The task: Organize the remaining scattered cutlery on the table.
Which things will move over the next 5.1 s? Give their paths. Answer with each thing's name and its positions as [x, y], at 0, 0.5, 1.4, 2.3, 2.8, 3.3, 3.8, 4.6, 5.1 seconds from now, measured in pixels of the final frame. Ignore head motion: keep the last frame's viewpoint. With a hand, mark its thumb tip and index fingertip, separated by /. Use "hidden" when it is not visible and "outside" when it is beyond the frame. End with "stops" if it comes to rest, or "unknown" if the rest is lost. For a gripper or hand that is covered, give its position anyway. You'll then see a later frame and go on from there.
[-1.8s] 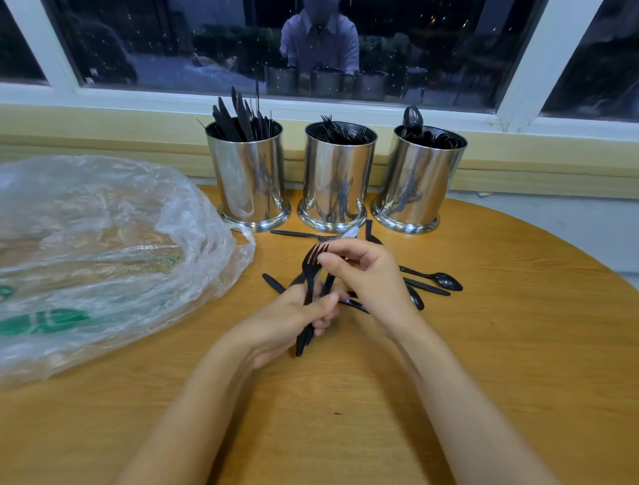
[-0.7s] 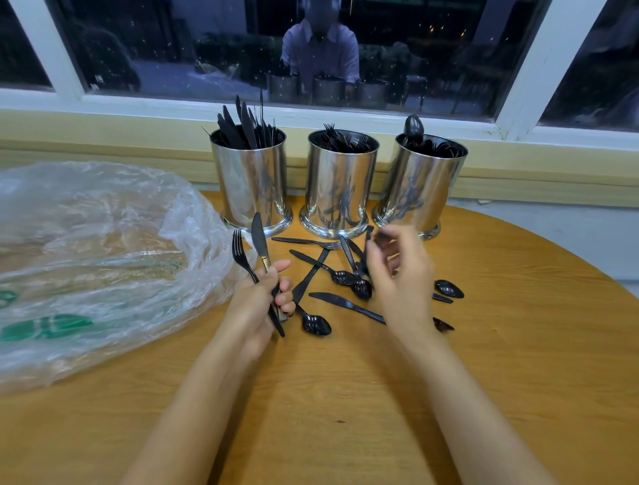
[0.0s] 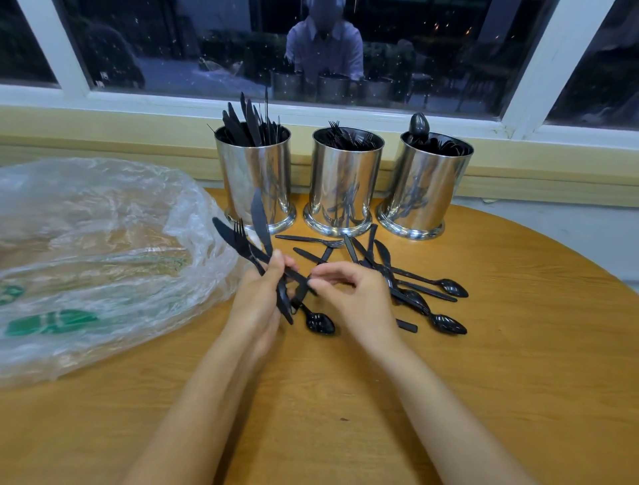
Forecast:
bunch of black plastic cutlery: [266, 266] [261, 267] [304, 280] [268, 269] [265, 268] [275, 267] [258, 266] [256, 264] [246, 264]
black plastic knife: [363, 312] [359, 311] [319, 279] [269, 258] hidden hidden hidden hidden hidden
black plastic spoon: [353, 257] [353, 257] hidden [340, 201] [279, 263] [265, 267] [245, 265] hidden hidden
black plastic spoon: [321, 262] [321, 262] [321, 262] [321, 262] [321, 262] [321, 262] [323, 262] [267, 247] [252, 251]
left hand: [279, 249]/[296, 263] [273, 251]/[290, 250] [315, 267]/[334, 269] [276, 254]/[293, 255] [288, 242]/[289, 251] [299, 249]/[306, 254] [271, 249]/[287, 254] [280, 238]/[294, 248] [255, 244]/[266, 249]
right hand: [313, 281]/[311, 272] [344, 295]/[332, 282] [319, 248]/[325, 239] [357, 205]/[361, 199] [307, 279]/[308, 267] [291, 293]/[291, 281] [324, 251]/[323, 239] [288, 257]/[288, 253] [298, 302]/[298, 283]

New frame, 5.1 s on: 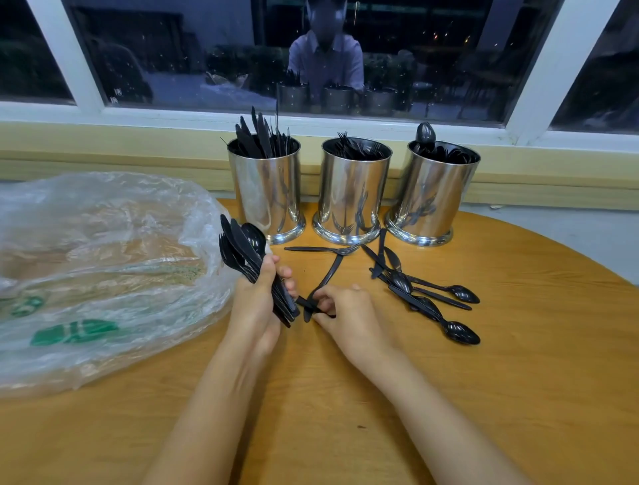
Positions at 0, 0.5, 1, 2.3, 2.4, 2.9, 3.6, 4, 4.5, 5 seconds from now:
bunch of black plastic cutlery: [261, 273] [280, 267] [304, 278] [319, 287] [321, 285] [309, 269] [278, 272] [276, 267] [320, 275] [309, 275]
black plastic spoon: [315, 309] [350, 296] [319, 276] hidden hidden hidden hidden hidden hidden hidden
black plastic fork: hidden hidden hidden [414, 287] [409, 290] [384, 224] [278, 272] [276, 271] hidden hidden
black plastic fork: [321, 250] [321, 250] [321, 250] [321, 250] [321, 250] [321, 250] [319, 253] [337, 233] [332, 279] [314, 277]
black plastic spoon: [443, 323] [443, 323] [443, 323] [443, 323] [443, 323] [443, 323] [443, 323] [443, 323] [443, 323] [434, 303]
left hand: [269, 253]/[280, 258] [308, 258]/[326, 258] [324, 261]/[331, 279] [353, 270]/[359, 284] [355, 275]/[356, 286] [331, 246]/[340, 265] [295, 254]/[307, 259] [292, 250]/[304, 253] [347, 250]/[351, 272] [333, 260]/[340, 269]
right hand: [311, 310]/[311, 291] [350, 288]/[338, 274] [399, 263]/[406, 256] [407, 266]/[396, 248] [393, 278]/[387, 259] [385, 181]/[387, 176] [329, 247]/[329, 238] [346, 225]/[339, 224] [334, 242]/[331, 241] [397, 300]/[398, 284]

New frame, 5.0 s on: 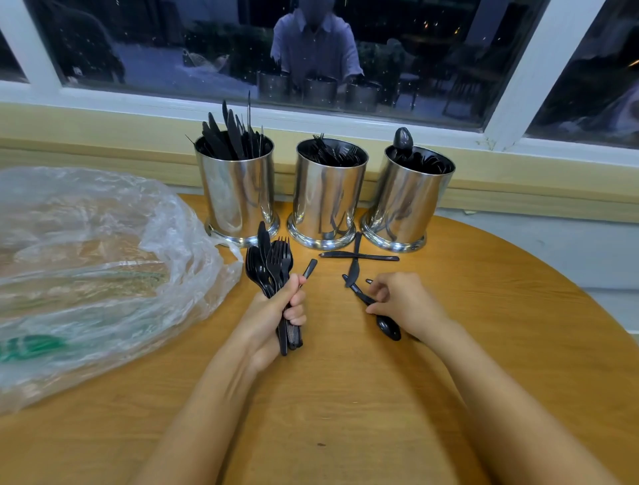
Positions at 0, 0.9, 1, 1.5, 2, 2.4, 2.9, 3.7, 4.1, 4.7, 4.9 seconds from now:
bunch of black plastic cutlery: [276, 288] [267, 286] [269, 287] [278, 291] [269, 292] [269, 290] [267, 293] [261, 288] [291, 291] [254, 278] [261, 269]
black plastic spoon: [407, 295] [407, 295] [410, 298] [399, 273] [290, 294] [286, 294] hidden hidden hidden hidden hidden
black plastic spoon: [373, 310] [373, 310] [373, 310] [373, 310] [373, 310] [371, 303] [363, 293] [273, 295] hidden hidden hidden
left hand: [300, 273]/[308, 281] [287, 266]/[285, 291] [288, 268]/[286, 291] [297, 270]/[300, 290] [291, 267]/[303, 282] [290, 269]/[288, 290] [283, 266]/[287, 284] [290, 267]/[287, 289] [321, 283]/[319, 292] [284, 264]/[272, 278] [290, 256]/[278, 266]
right hand: [366, 310]/[368, 293] [351, 292]/[352, 283] [378, 285]/[378, 272] [397, 270]/[385, 261] [300, 310]/[294, 295] [365, 297]/[364, 278] [358, 289]/[352, 285] [280, 313]/[281, 307] [298, 257]/[304, 245] [382, 253]/[378, 248] [368, 259]/[364, 243]

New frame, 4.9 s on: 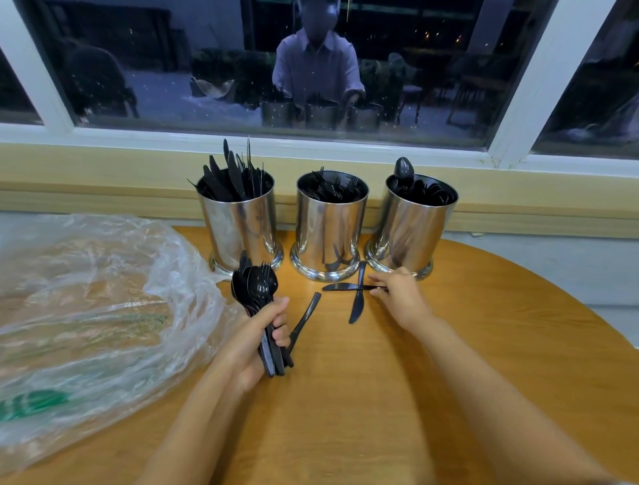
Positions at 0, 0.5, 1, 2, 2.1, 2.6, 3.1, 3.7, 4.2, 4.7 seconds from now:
bunch of black plastic cutlery: [262, 314] [254, 312] [229, 318] [245, 344] [248, 347] [254, 345] [252, 336] [235, 327] [233, 328] [220, 309]
black plastic knife: [359, 287] [369, 290] [347, 283] hidden hidden hidden hidden hidden hidden hidden
black plastic knife: [358, 294] [356, 292] [336, 300] hidden hidden hidden hidden hidden hidden hidden
bunch of black plastic knives: hidden hidden hidden [318, 244] [295, 253] [288, 252] [302, 230] [368, 205] [336, 203] [323, 283]
left hand: [291, 299]/[280, 310] [282, 297]/[274, 303] [258, 299]/[245, 311] [287, 339]/[275, 339] [289, 347]/[283, 342] [293, 339]/[306, 333] [289, 332]/[308, 324] [264, 325]/[280, 315] [261, 324]/[277, 314] [249, 298]/[261, 287]
right hand: [373, 291]/[368, 273] [378, 286]/[350, 282] [346, 288]/[348, 292] [281, 237]/[280, 251] [254, 260]/[269, 269] [256, 249]/[246, 267] [281, 217]/[279, 242] [369, 162]/[357, 179] [338, 179]/[329, 186] [312, 260]/[310, 294]

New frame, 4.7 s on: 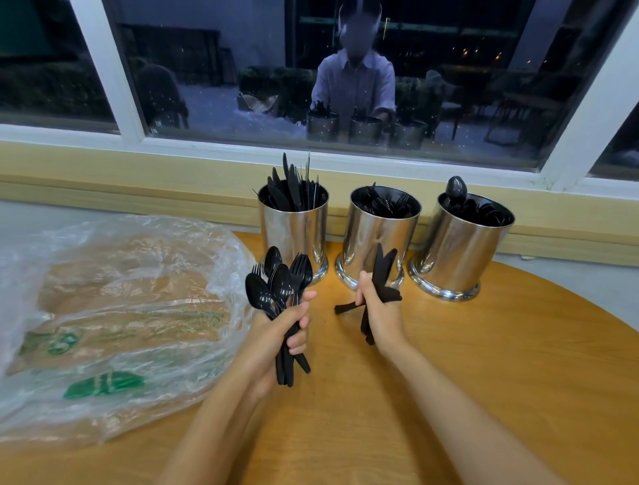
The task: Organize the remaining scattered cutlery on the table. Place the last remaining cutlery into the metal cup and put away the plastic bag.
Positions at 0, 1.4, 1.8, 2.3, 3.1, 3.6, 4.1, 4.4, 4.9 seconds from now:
bunch of black plastic cutlery: [281, 312] [243, 259] [243, 261] [297, 304] [319, 309] [328, 319] [326, 328] [326, 325] [335, 327]
bunch of black plastic knives: [375, 295] [290, 189] hidden hidden hidden hidden hidden hidden hidden
bunch of black plastic forks: hidden hidden hidden [321, 277] [346, 294] [361, 271] [343, 266] [344, 236] [350, 242]
left hand: [309, 303]/[318, 294] [269, 247]/[279, 239] [271, 249]/[281, 241] [332, 287]/[337, 285] [343, 294]/[344, 294] [357, 305]/[356, 309] [356, 316]/[357, 316] [357, 319]/[355, 310] [368, 322]/[367, 327]
right hand: [365, 272]/[362, 305] [293, 177]/[292, 178] [283, 175]/[278, 167] [328, 249]/[327, 245] [358, 256]/[360, 252] [364, 233]/[357, 234] [311, 277]/[303, 268] [320, 244]/[317, 244] [329, 231]/[340, 237]

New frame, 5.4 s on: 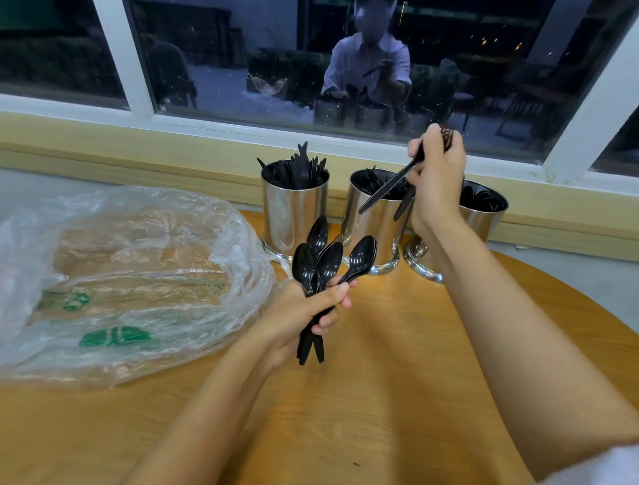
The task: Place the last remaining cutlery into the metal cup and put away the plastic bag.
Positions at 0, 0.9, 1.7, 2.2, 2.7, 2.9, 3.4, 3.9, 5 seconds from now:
bunch of black plastic cutlery: [318, 290] [317, 300] [317, 287] [300, 286] [320, 280] [321, 258] [337, 231] [343, 242] [376, 289]
bunch of black plastic forks: [411, 168] [365, 241] [398, 236] [429, 227] [406, 272] [435, 180] [390, 170] stops
left hand: [348, 289]/[351, 293] [350, 301]/[351, 314] [342, 283]/[354, 286] [321, 271]/[329, 289] [342, 264]/[349, 289] [343, 244]/[344, 270] [359, 215]/[360, 247] [366, 228]/[363, 261] [397, 310]/[391, 309]
right hand: [431, 131]/[424, 141] [329, 262]/[334, 264] [360, 201]/[362, 214] [423, 186]/[423, 193] [394, 221]/[395, 239] [448, 131]/[435, 149] [373, 160]/[385, 177] [390, 171]/[388, 174] [364, 257]/[357, 233]

